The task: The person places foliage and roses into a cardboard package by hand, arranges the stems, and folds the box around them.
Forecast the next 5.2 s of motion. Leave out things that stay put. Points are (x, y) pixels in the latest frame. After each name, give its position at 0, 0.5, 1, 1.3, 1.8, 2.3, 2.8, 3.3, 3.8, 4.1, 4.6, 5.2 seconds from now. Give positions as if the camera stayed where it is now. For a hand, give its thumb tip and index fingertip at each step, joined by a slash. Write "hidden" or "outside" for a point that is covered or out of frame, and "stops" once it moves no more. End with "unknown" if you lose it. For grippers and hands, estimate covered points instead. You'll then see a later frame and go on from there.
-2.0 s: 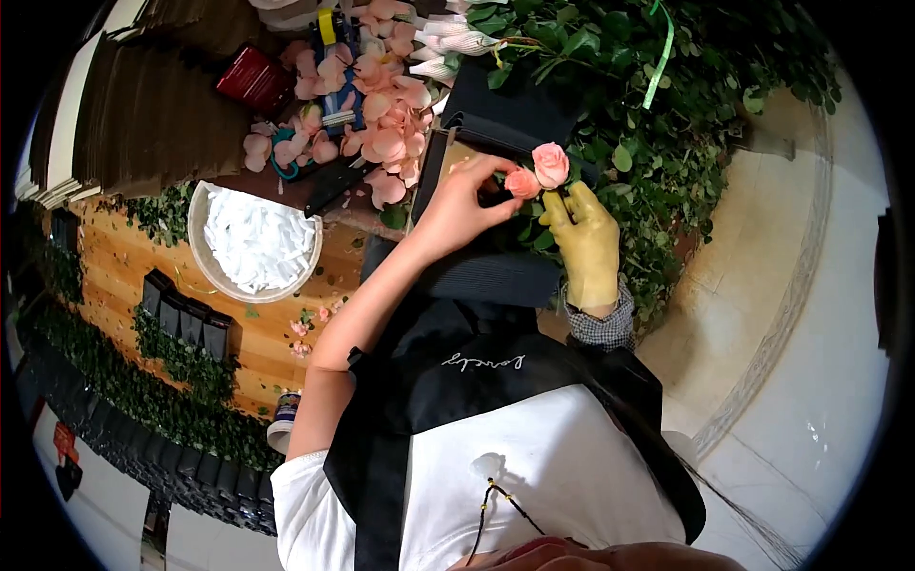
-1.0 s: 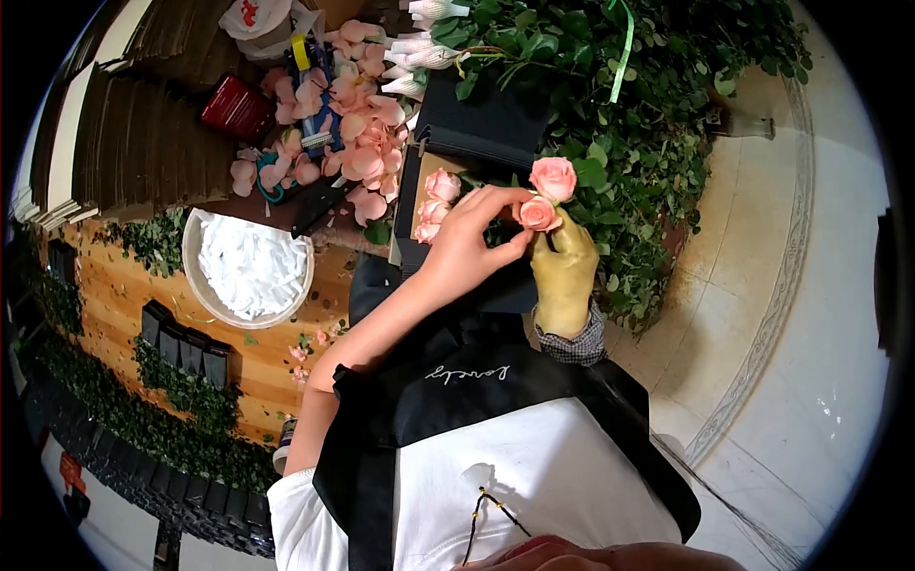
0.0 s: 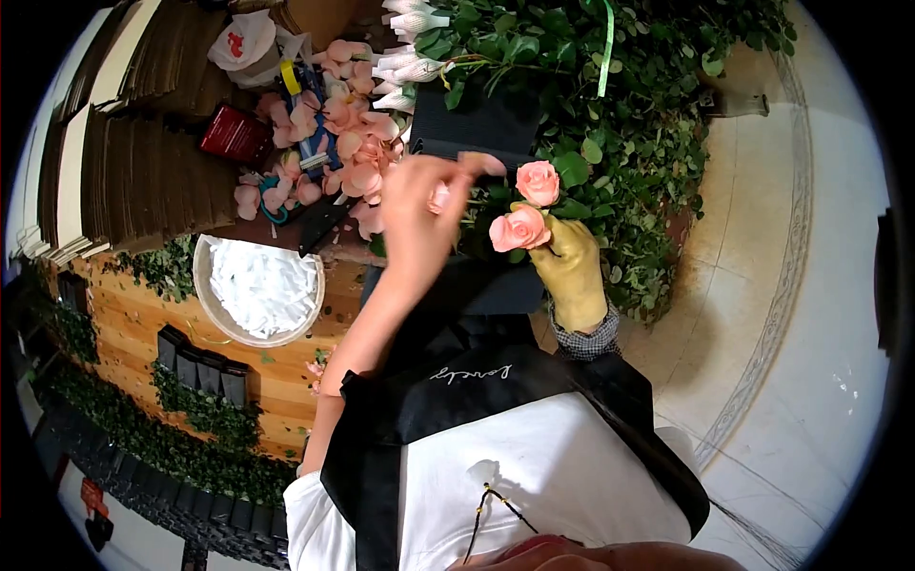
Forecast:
pink rose: (523, 228) (522, 224) (520, 228) (516, 228) (511, 230) (501, 228) (454, 182) (444, 175) stops
pink rose: (538, 183) (537, 184) (537, 185) (538, 186) (534, 192) (529, 193) (492, 173) (469, 175) (470, 176) (464, 174) (464, 174) (452, 171)
left hand: (463, 180)/(451, 170) (501, 237)/(504, 229) (509, 256)/(517, 241) (497, 246)/(496, 225) (502, 248)/(499, 236) (403, 196)/(391, 201) (386, 214)/(391, 212) (391, 224)/(406, 219) (404, 222)/(406, 214) (446, 213)/(427, 188) (442, 213)/(429, 189) (443, 195)/(424, 164)
right hand: (527, 239)/(527, 217) (528, 239)/(533, 220) (520, 239)/(531, 220) (523, 240)/(532, 225) (527, 242)/(531, 226) (522, 243)/(528, 232) (472, 210)/(477, 185) (479, 234)/(453, 190) (470, 232)/(447, 190) (464, 224)/(462, 192) (465, 210)/(470, 187) (467, 208)/(462, 193)

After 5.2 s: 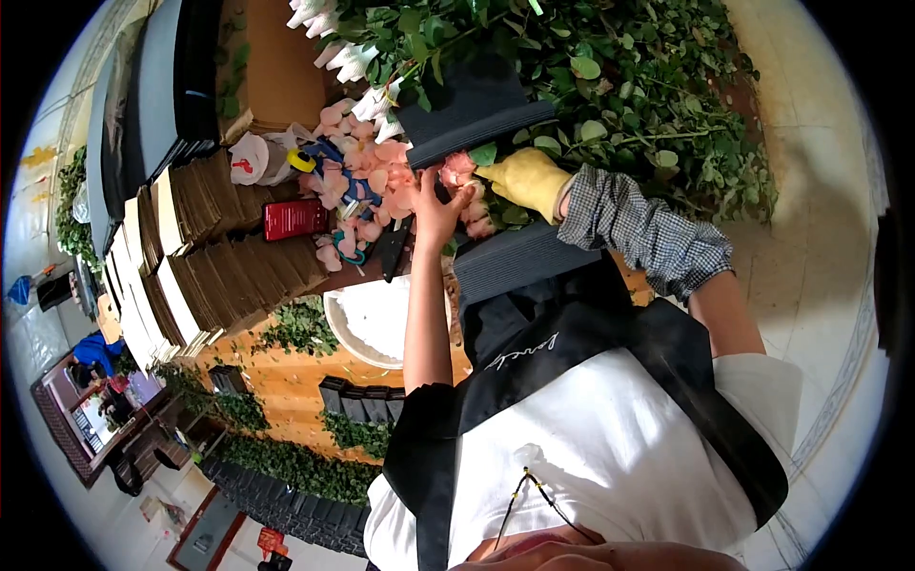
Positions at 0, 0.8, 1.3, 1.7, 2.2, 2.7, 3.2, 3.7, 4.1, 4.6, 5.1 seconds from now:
black corrugated wrapping sheet: (472, 117) (472, 117) (472, 117) (472, 117) (472, 117) (472, 116) (506, 200) (483, 170) (496, 180) (507, 207) (504, 188)
brown cardboard piece: hidden hidden hidden hidden hidden hidden (163, 326) (157, 327) (164, 297) (402, 258) (469, 194)
left hand: (469, 183)/(441, 165) (466, 178)/(447, 173) (467, 184)/(449, 177) (461, 186)/(449, 182) (478, 203)/(471, 197) (496, 209)/(479, 198) (499, 214)/(482, 194) (177, 307)/(162, 319) (186, 289)/(176, 295) (371, 254)/(368, 240) (466, 192)/(448, 201)
right hand: (494, 184)/(487, 173) (488, 186)/(492, 176) (473, 173)/(464, 158) (474, 177)/(469, 161) (481, 177)/(467, 163) (542, 104)/(542, 85) (535, 153)/(497, 134) (498, 220)/(461, 185) (498, 222)/(461, 187) (496, 215)/(465, 184) (500, 211)/(471, 174)

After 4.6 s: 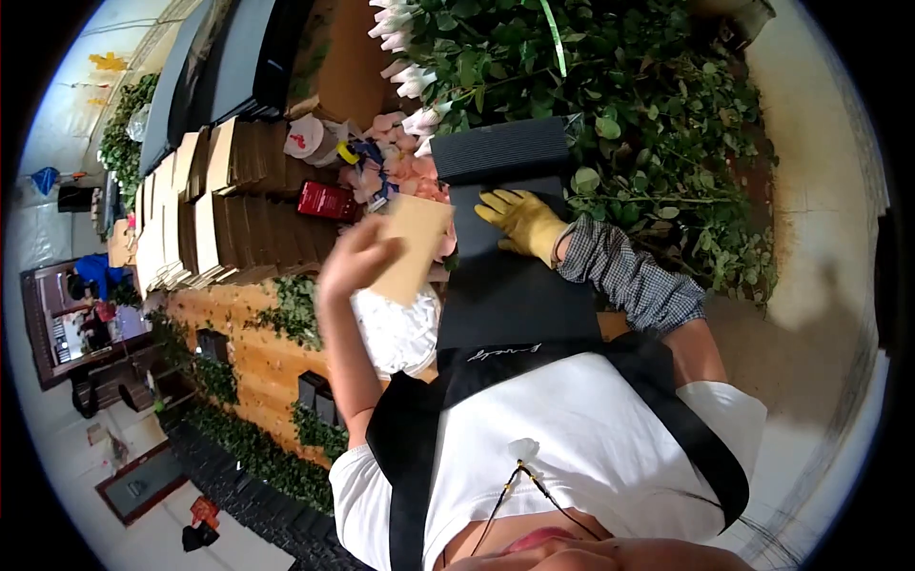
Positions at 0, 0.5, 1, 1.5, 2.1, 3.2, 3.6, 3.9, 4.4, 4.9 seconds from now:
black corrugated wrapping sheet: (512, 236) (512, 218) (514, 187) (522, 191) (512, 183) (506, 158) stops
brown cardboard piece: (410, 246) (481, 216) (485, 211) (492, 212) (485, 213) (480, 196) stops
left hand: (386, 237)/(387, 227) (480, 214)/(463, 219) (504, 270)/(496, 240) (498, 269)/(494, 240) (491, 262)/(492, 238) (501, 240)/(503, 218) stops
right hand: (501, 241)/(481, 208) (504, 236)/(487, 198) (500, 229)/(496, 202) (648, 206)/(650, 191) (608, 123)/(606, 100) (597, 237)/(586, 231) (534, 207)/(542, 187) (592, 204)/(598, 194) (713, 76)/(696, 58) outside

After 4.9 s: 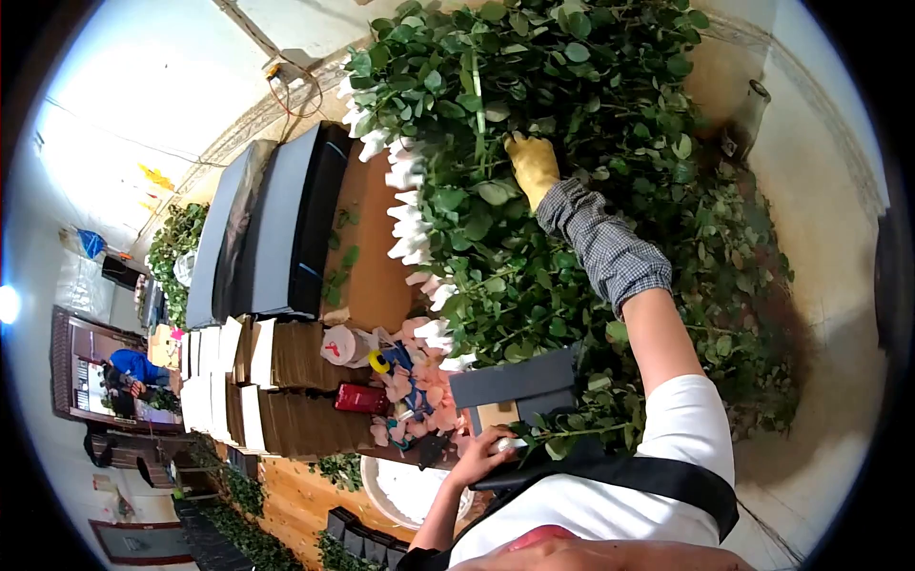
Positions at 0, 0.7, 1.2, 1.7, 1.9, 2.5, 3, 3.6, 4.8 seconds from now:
leafy rose with white net sleeve: (510, 444) (508, 446) (506, 447) (500, 451) (504, 459) (504, 458) hidden hidden (504, 462)
leafy rose with white net sleeve: hidden (497, 412) (502, 426) (508, 434) (510, 442) (505, 441) hidden hidden (500, 445)
pair of leafy roses with white net sleeves: hidden hidden hidden hidden (425, 285) (444, 323) (490, 412) (483, 411) (489, 419)
left hand: (512, 451)/(512, 436) (510, 457)/(510, 442) (502, 452)/(505, 437) (505, 456)/(504, 428) (504, 453)/(509, 435) (501, 450)/(504, 432) (503, 453)/(505, 444) (505, 445)/(496, 420) (505, 447)/(495, 422)
right hand: (518, 153)/(510, 139) (609, 417)/(607, 415) (596, 347)/(588, 320) (575, 269)/(561, 245) (559, 231)/(542, 214) (648, 323)/(635, 308) (638, 418)/(628, 401) (624, 409)/(617, 402) (572, 139)/(567, 110)

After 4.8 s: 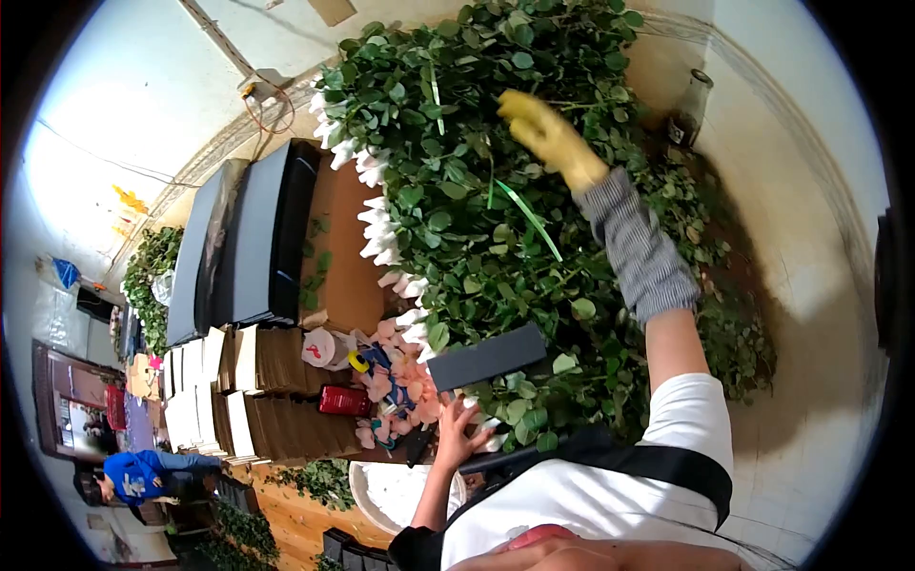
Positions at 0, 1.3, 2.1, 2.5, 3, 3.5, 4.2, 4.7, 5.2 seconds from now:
leafy rose with white net sleeve: hidden (458, 276) (489, 404) (466, 384) (459, 394) stops
handful of green leaves: hidden hidden hidden hidden hidden hidden (443, 122) (864, 333) (819, 408)
right hand: (519, 132)/(513, 108) (759, 215)/(749, 185) (708, 360)/(702, 348) (678, 374)/(677, 364) (574, 397)/(570, 380) (462, 246)/(448, 215) (460, 137)/(459, 131) unknown

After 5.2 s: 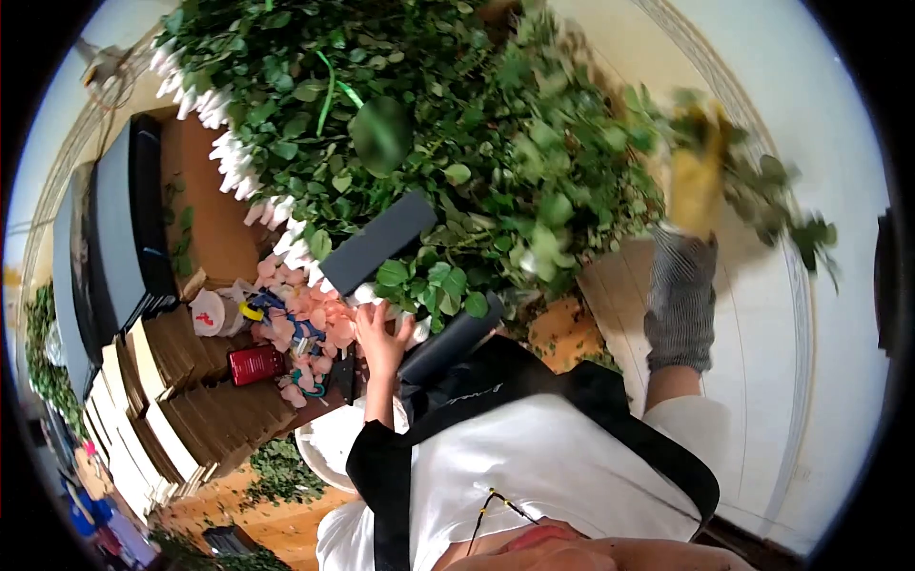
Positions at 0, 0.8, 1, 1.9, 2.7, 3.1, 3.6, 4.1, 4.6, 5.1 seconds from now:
pair of leafy roses with white net sleeves: hidden hidden hidden (380, 313) (375, 309) (375, 309) (375, 309) (388, 299) (392, 298) (394, 295)
leafy rose with white net sleeve: (366, 294) (366, 293) (366, 294) (361, 296) (359, 297) (359, 297) (359, 297) (359, 297) (359, 297) (380, 281)
handful of green leaves: (736, 171) (700, 273) (621, 298) hidden hidden hidden hidden hidden hidden hidden
left hand: (409, 318)/(385, 302) (409, 317)/(385, 300) (408, 320)/(385, 302) (398, 327)/(375, 308) (411, 340)/(402, 354) (341, 376)/(346, 385) (381, 327)/(386, 338) (388, 306)/(379, 311) (345, 348)/(352, 353) (372, 298)/(369, 303)
right hand: (706, 151)/(696, 124) (681, 290)/(693, 280) (637, 229)/(644, 217) (395, 135)/(390, 145) (429, 323)/(435, 308) (431, 318)/(426, 307) (427, 305)/(427, 295) (412, 299)/(410, 286) (411, 293)/(408, 284) (412, 247)/(404, 253)

